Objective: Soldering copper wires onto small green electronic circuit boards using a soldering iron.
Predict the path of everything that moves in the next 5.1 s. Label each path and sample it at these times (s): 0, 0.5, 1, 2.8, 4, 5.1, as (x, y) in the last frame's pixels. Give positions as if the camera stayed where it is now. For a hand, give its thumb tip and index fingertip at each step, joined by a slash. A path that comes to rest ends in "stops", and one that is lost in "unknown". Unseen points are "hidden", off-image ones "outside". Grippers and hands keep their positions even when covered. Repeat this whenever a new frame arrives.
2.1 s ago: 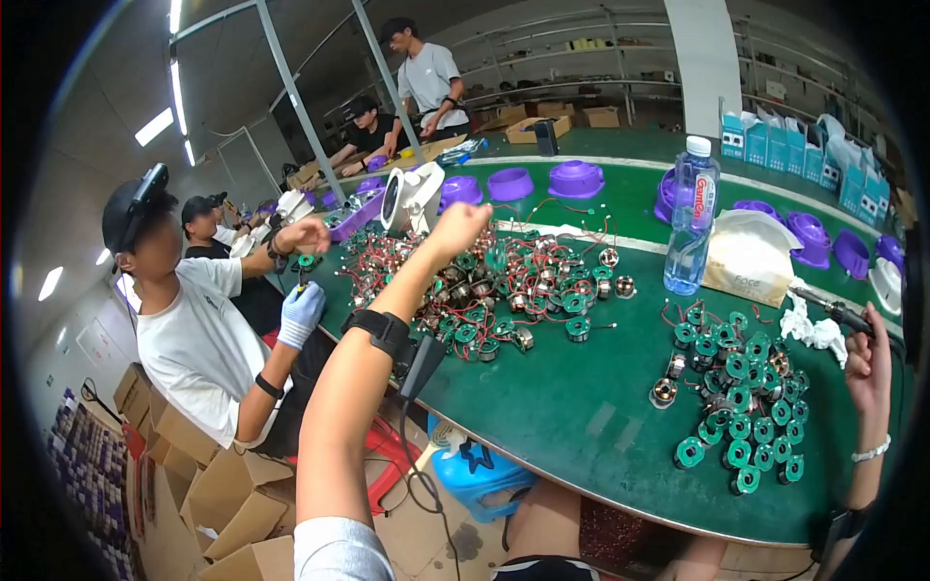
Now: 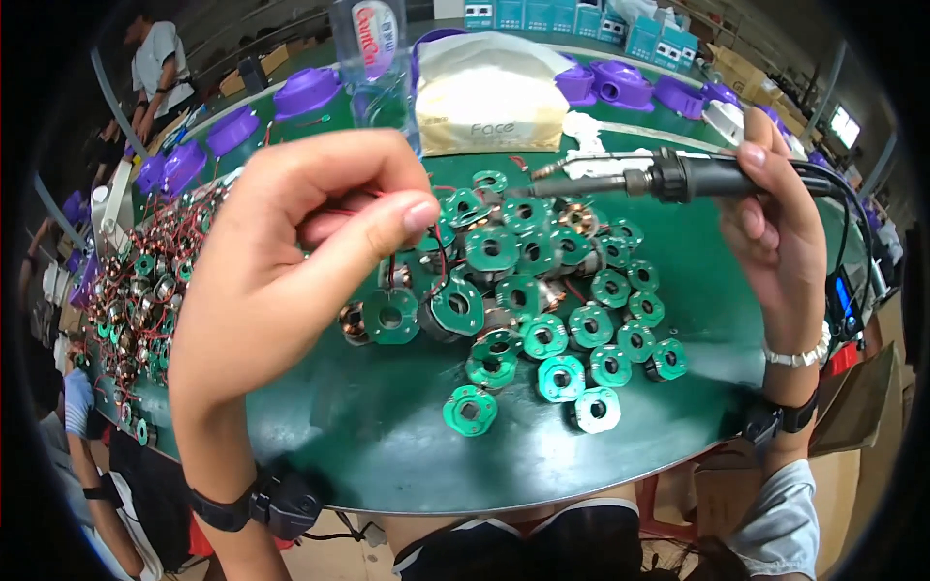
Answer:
soldering iron: (683, 177) (729, 173) (746, 183) (689, 263) (698, 244) (727, 215)
bunch of green boards with red wires: (429, 298) (537, 324) (527, 324) (534, 330) (540, 325) (546, 242)
left hand: (423, 212)/(393, 236) (504, 259)/(488, 259) (520, 233)/(495, 244) (498, 293)/(462, 300) (507, 269)/(469, 282) (528, 200)/(497, 209)
right hand: (741, 139)/(767, 171) (745, 147)/(757, 172) (787, 159)/(800, 191) (726, 214)/(752, 235) (743, 196)/(759, 206) (762, 172)/(785, 197)

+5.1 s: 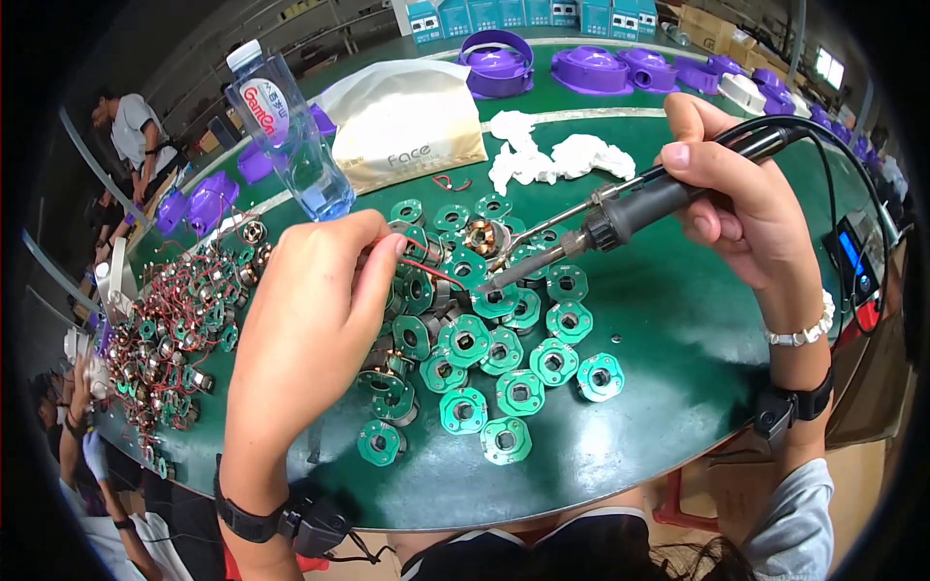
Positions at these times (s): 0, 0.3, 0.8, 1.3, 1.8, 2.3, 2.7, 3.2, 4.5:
soldering iron: (632, 208) (611, 226) (596, 231) (608, 228) (604, 231) (678, 140) (653, 127) (651, 131) (654, 137)
left hand: (394, 250)/(374, 262) (392, 250)/(372, 252) (388, 256)/(368, 258) (390, 257)/(369, 258) (389, 252)/(365, 256) (446, 475)/(427, 472) (516, 563)/(500, 558) (353, 379)/(300, 297) (157, 219)/(154, 253)
right hand: (668, 141)/(713, 163) (642, 161)/(696, 188) (636, 167)/(688, 194) (643, 162)/(695, 187) (640, 163)/(692, 189) (706, 100)/(739, 130) (695, 88)/(714, 107) (689, 93)/(702, 97) (688, 99)/(695, 101)

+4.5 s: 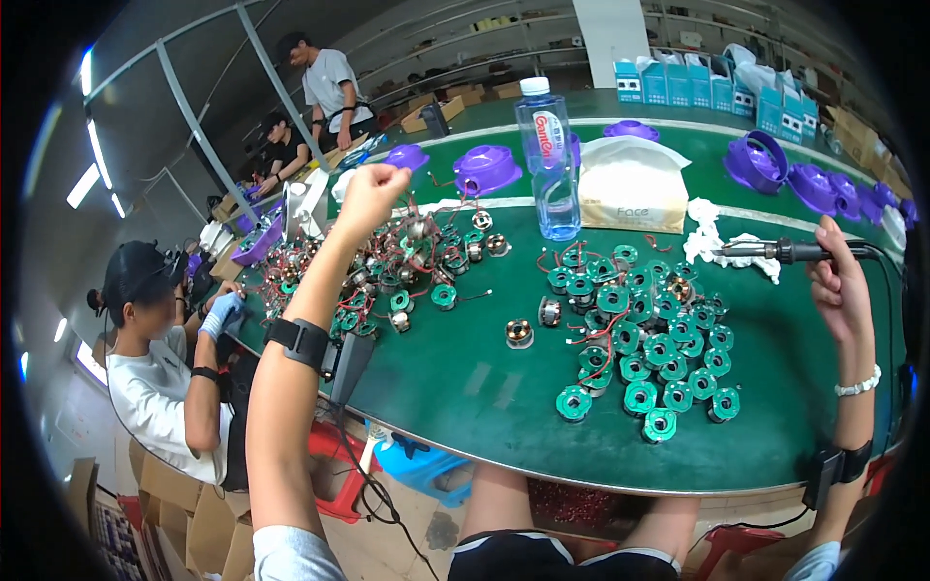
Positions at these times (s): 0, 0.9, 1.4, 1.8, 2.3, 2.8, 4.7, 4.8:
soldering iron: (796, 251) (797, 250) (796, 251) (796, 253) (795, 248) (809, 238) (848, 215) (850, 213)
bunch of green boards with red wires: (410, 240) (442, 269) (466, 278) (455, 282) (451, 273) (658, 259) (567, 138) (552, 165)
left hand: (409, 171)/(395, 196) (430, 224)/(419, 233) (443, 278)/(476, 224) (423, 277)/(422, 273) (445, 241)/(424, 259) (636, 200)/(620, 214) outside/(507, 14) (520, 42)/(526, 58)
right hand: (822, 228)/(826, 229) (824, 228)/(828, 231) (823, 228)/(827, 231) (823, 228)/(829, 235) (821, 225)/(832, 243) (834, 219)/(842, 239) (869, 216)/(869, 232) (873, 215)/(870, 225)

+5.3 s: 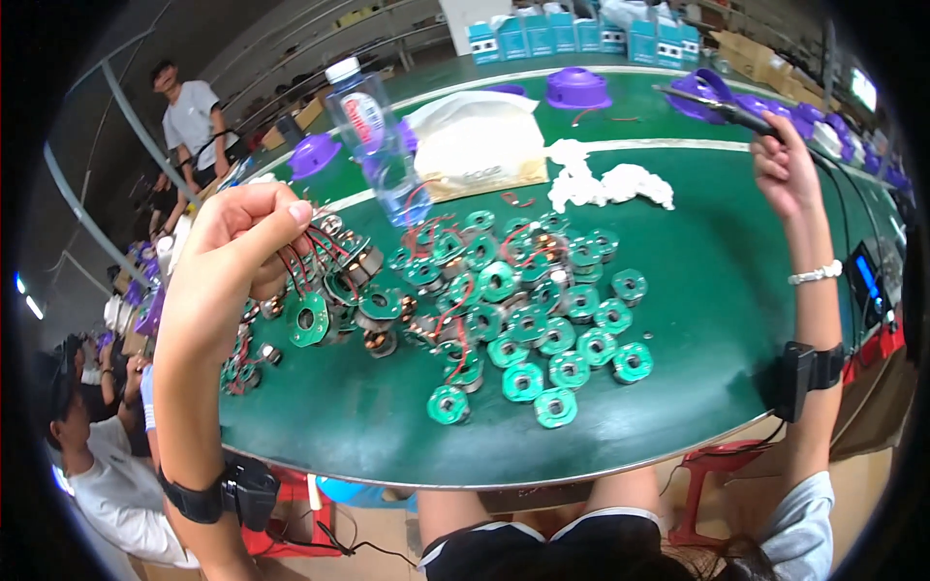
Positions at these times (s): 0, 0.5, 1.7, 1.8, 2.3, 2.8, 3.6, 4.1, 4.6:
soldering iron: (741, 116) (735, 118) (770, 101) (768, 102) (767, 108) (767, 105) (764, 103) (767, 106) (757, 106)
bunch of green boards with red wires: (337, 283) (627, 289) (666, 216) (662, 214) (653, 226) (657, 225) (670, 252) (649, 242) (649, 242)
left hand: (308, 206)/(292, 240) (608, 251)/(579, 262) (657, 178)/(639, 189) (652, 181)/(633, 189) (659, 183)/(629, 196) (657, 176)/(626, 191) (666, 231)/(613, 239) (580, 165)/(578, 165) (524, 245)/(519, 239)
right hand: (767, 110)/(770, 126) (764, 111)/(769, 132) (801, 98)/(805, 115) (797, 98)/(806, 123) (797, 108)/(795, 117) (796, 106)/(795, 120) (796, 108)/(799, 125) (797, 107)/(796, 120) (791, 108)/(785, 114)

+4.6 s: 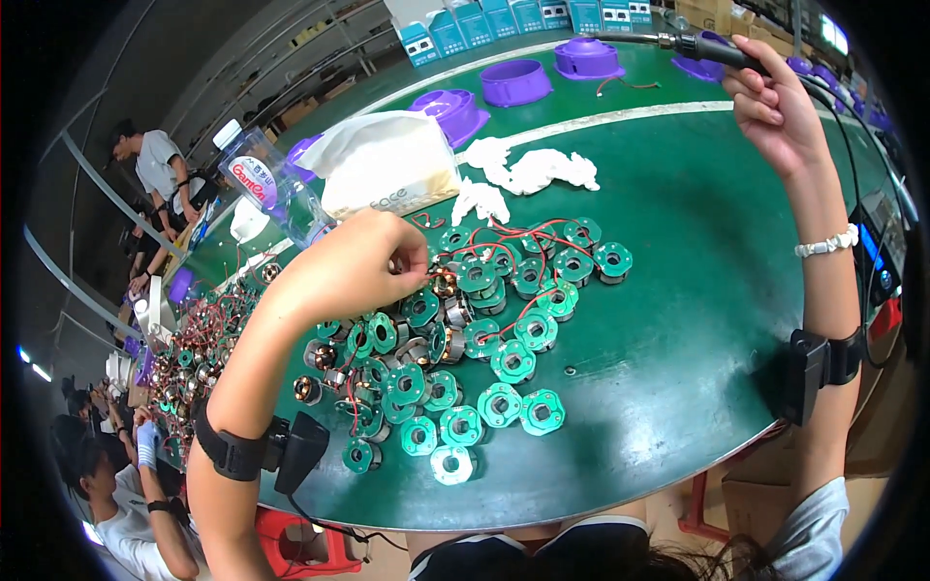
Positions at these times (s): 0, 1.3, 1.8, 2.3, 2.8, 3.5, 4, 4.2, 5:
soldering iron: (697, 48) (652, 171) (665, 133) (602, 199) (578, 212) (591, 191) (590, 187) (589, 186) (589, 174)
single green board with red wire: (442, 280) (388, 295) (467, 294) (466, 293) (468, 288) (470, 274) (478, 261) (472, 267) (473, 251)
left hand: (413, 280)/(409, 272) (297, 248)/(308, 263) (348, 244)/(361, 262) (372, 304)/(361, 314) (371, 314)/(361, 321) (373, 309)/(360, 314) (375, 298)/(362, 305) (374, 297)/(362, 301) (364, 298)/(349, 305)
right hand: (744, 42)/(738, 52) (673, 77)/(705, 104) (699, 51)/(724, 78) (620, 111)/(663, 121) (600, 131)/(649, 141) (609, 111)/(659, 132) unknown

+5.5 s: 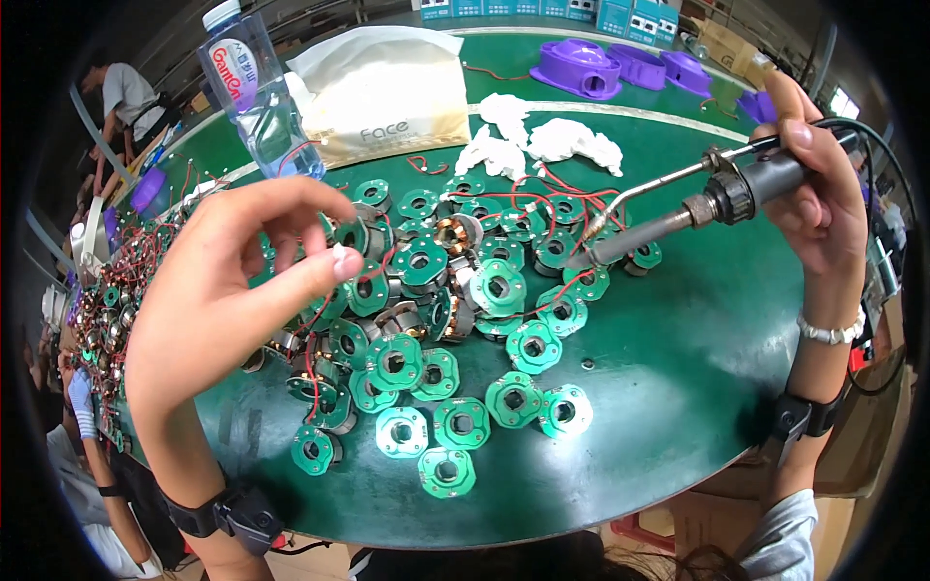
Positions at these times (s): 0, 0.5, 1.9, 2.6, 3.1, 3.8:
soldering iron: (748, 189) (781, 175) (763, 194) (738, 233) (737, 236) (699, 241)
left hand: (339, 277)/(342, 232) (511, 275)/(500, 245) (556, 241)/(540, 227) (523, 243)/(563, 216) (521, 274)/(539, 240) (522, 259)/(515, 251)
right hand: (783, 117)/(759, 97) (825, 122)/(794, 85) (800, 146)/(797, 140) (781, 171)/(776, 165) (788, 178)/(779, 166) (746, 174)/(756, 178)

